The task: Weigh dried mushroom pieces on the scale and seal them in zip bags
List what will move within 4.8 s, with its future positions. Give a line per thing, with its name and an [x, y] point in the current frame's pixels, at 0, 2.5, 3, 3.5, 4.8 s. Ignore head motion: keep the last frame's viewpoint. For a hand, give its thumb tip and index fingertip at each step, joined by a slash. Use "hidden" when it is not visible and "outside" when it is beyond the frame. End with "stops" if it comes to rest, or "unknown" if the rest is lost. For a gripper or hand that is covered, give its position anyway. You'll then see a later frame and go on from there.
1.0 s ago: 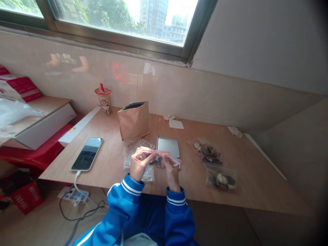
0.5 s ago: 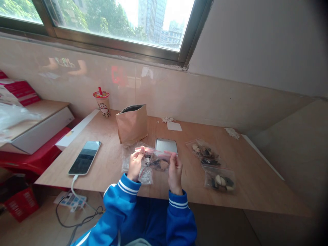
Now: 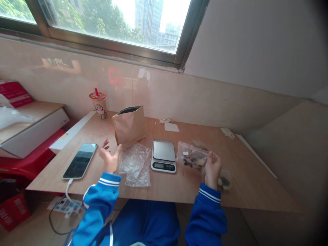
brown paper pouch with red label: [129, 126] [140, 148] [137, 152] [136, 151] [133, 133]
left hand: [120, 145]/[106, 140] [122, 147]/[124, 143] stops
right hand: [212, 151]/[212, 152] [138, 142]/[136, 147] unknown

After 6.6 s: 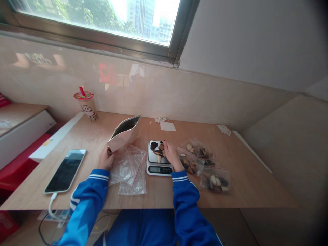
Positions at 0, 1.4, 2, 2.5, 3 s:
brown paper pouch with red label: [125, 135] [130, 155] [130, 158] [128, 149] [124, 135]

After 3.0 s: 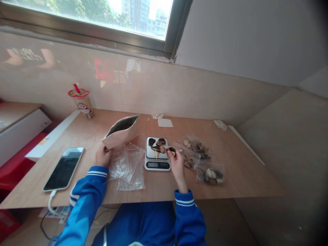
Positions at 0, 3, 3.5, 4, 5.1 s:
brown paper pouch with red label: [122, 133] [126, 151] [124, 148] [124, 141] [124, 139]
few dark dried mushroom pieces: [172, 150] [163, 152] [163, 152] hidden hidden

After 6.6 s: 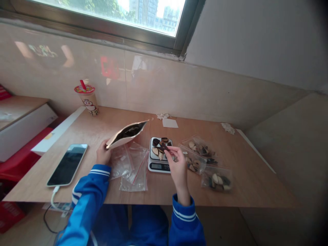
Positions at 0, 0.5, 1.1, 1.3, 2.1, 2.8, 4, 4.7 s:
brown paper pouch with red label: [127, 135] [123, 132] [117, 122] stops
clear zip bag with red seal: [134, 164] [134, 164] [134, 164] [134, 161] [132, 162] [137, 153] [143, 155] [142, 156]
handful of dried mushroom slices: [160, 149] [160, 149] [160, 149] [160, 149] [160, 149] [161, 147] [147, 144] [142, 150]
left hand: [114, 145]/[112, 141] [114, 144]/[108, 138] [114, 136]/[104, 128] [115, 139]/[99, 129] [133, 161]/[132, 156] [128, 142]/[129, 151] [139, 145]/[141, 144] [135, 146]/[138, 141]
right hand: [165, 151]/[165, 148] [172, 154]/[167, 149] [134, 168]/[132, 164] [129, 162]/[131, 158] [143, 160]/[131, 162] [160, 149]/[168, 140] [151, 144]/[150, 145] [148, 141]/[139, 140]

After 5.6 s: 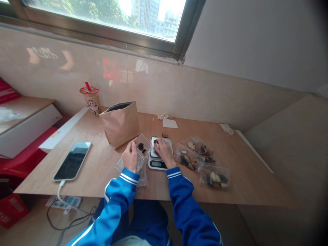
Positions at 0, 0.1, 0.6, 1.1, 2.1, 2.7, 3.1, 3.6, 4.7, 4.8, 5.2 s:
clear zip bag with red seal: [140, 150] [141, 149] [140, 149] [139, 148] [137, 149] [138, 148] [147, 157] [142, 159] stops
handful of dried mushroom slices: [142, 148] [143, 148] [141, 148] [140, 148] [137, 148] [136, 147] [145, 162] [139, 162] stops
brown dried mushroom slice: [165, 135] [165, 135] [165, 135] [165, 135] [147, 131] hidden hidden hidden hidden hidden hidden
left hand: [133, 142]/[137, 138] [134, 143]/[137, 139] [133, 142]/[135, 137] [129, 142]/[130, 135] [126, 144]/[126, 137] [124, 151]/[126, 140] [132, 148]/[137, 145] [124, 148]/[129, 149] [123, 147]/[128, 148] [124, 147]/[129, 147] [127, 151]/[128, 151]
right hand: [156, 144]/[155, 143] [158, 139]/[157, 138] [139, 141]/[140, 133] [158, 147]/[157, 144] [150, 135]/[149, 128] [143, 154]/[146, 143] [165, 152]/[157, 146] [161, 152]/[156, 155] [167, 151]/[160, 152] [167, 150]/[159, 152] [159, 152]/[159, 153]

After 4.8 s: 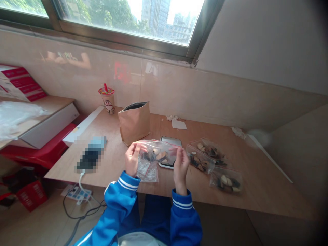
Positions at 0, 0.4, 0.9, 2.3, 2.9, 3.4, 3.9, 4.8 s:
left hand: [140, 143]/[144, 144] [143, 147]/[142, 147] [140, 146]/[141, 145] [147, 149]/[148, 147] [148, 149]/[149, 147] [151, 151]/[151, 151] [154, 153]/[154, 152] [152, 151]/[154, 151]
right hand: [181, 148]/[172, 150] [172, 150]/[171, 151] [170, 148]/[168, 149] [166, 151]/[165, 150] [167, 150]/[163, 148] [162, 152]/[160, 152] [159, 153]/[158, 149] [154, 152]/[153, 151]

